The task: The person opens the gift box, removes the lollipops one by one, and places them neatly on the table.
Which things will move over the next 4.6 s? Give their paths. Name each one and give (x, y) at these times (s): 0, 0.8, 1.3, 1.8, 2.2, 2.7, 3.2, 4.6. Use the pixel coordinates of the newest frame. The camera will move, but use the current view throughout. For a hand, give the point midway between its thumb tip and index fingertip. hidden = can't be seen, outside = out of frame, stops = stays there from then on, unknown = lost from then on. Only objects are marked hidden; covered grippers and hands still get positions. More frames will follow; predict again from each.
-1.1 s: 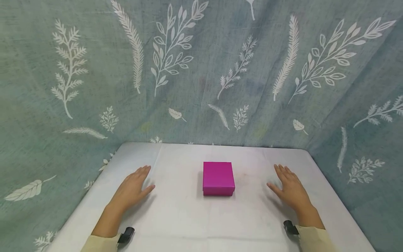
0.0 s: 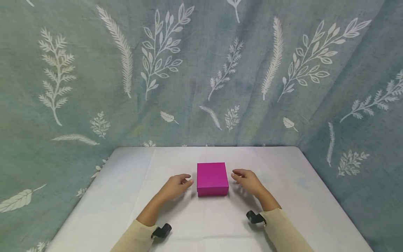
magenta gift box lid: (212, 176) (213, 177) (212, 176) (213, 173) (212, 168) (208, 162) (198, 157) (152, 190)
left hand: (184, 178) (192, 175) (192, 173) (193, 170) (191, 165) (186, 157) (173, 154) (130, 192)
right hand: (224, 173) (217, 176) (217, 174) (218, 171) (218, 165) (214, 158) (207, 159) (159, 192)

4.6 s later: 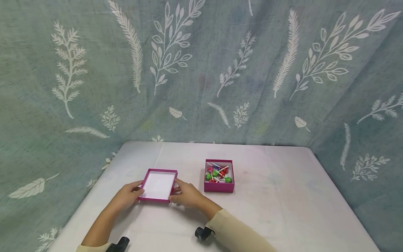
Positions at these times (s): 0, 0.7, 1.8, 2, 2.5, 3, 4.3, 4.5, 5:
magenta gift box lid: (158, 185) (148, 191) stops
left hand: (137, 186) (127, 191) (140, 176) (154, 172) (183, 167) (199, 171) stops
right hand: (165, 187) (156, 193) (166, 195) (173, 191) (196, 170) (204, 167) (197, 167) stops

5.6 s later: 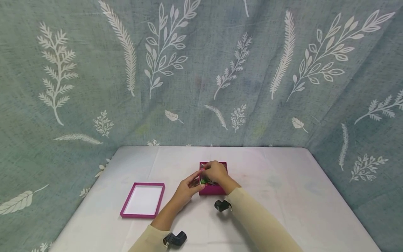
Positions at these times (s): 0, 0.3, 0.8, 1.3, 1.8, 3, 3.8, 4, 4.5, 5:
pink lollipop: hidden (207, 167) (210, 164) (220, 162) (233, 165) (239, 171) (240, 172) (241, 172) hidden hidden
right hand: (195, 169) (196, 167) (201, 163) (210, 161) (223, 162) (230, 171) (231, 171) (233, 171) (225, 168) (205, 169)

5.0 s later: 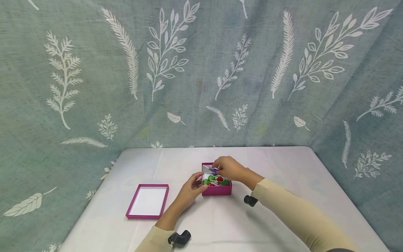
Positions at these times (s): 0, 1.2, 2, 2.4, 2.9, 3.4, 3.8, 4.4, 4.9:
green lollipop: (211, 178) (210, 178) (212, 172) (214, 168) (222, 163) (235, 162) (249, 162) (252, 167) (251, 167)
right hand: (207, 169) (201, 177) (204, 173) (205, 169) (211, 164) (224, 162) (239, 163) (242, 167) (240, 168)

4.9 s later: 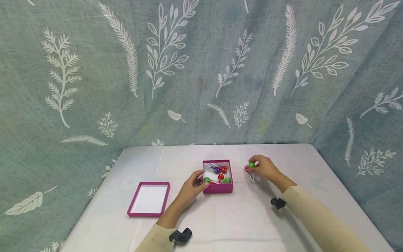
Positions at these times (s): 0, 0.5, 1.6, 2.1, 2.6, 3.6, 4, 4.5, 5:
green lollipop: (207, 180) (207, 180) (207, 180) (207, 180) (207, 180) (207, 180) (207, 180) (207, 178) (210, 169)
right hand: (242, 166) (245, 165) (246, 167) (244, 162) (232, 162) (202, 173) (198, 178) (198, 177) (200, 168)

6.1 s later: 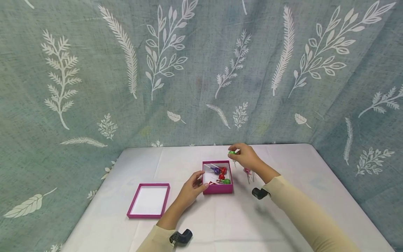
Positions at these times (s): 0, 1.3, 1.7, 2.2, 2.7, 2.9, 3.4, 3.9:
green lollipop: (232, 153) (259, 162) (262, 164) (262, 166) (261, 167) (261, 167) (261, 168) hidden
right hand: (220, 152) (248, 160) (251, 162) (252, 165) (252, 166) (251, 165) (246, 160) (232, 160)

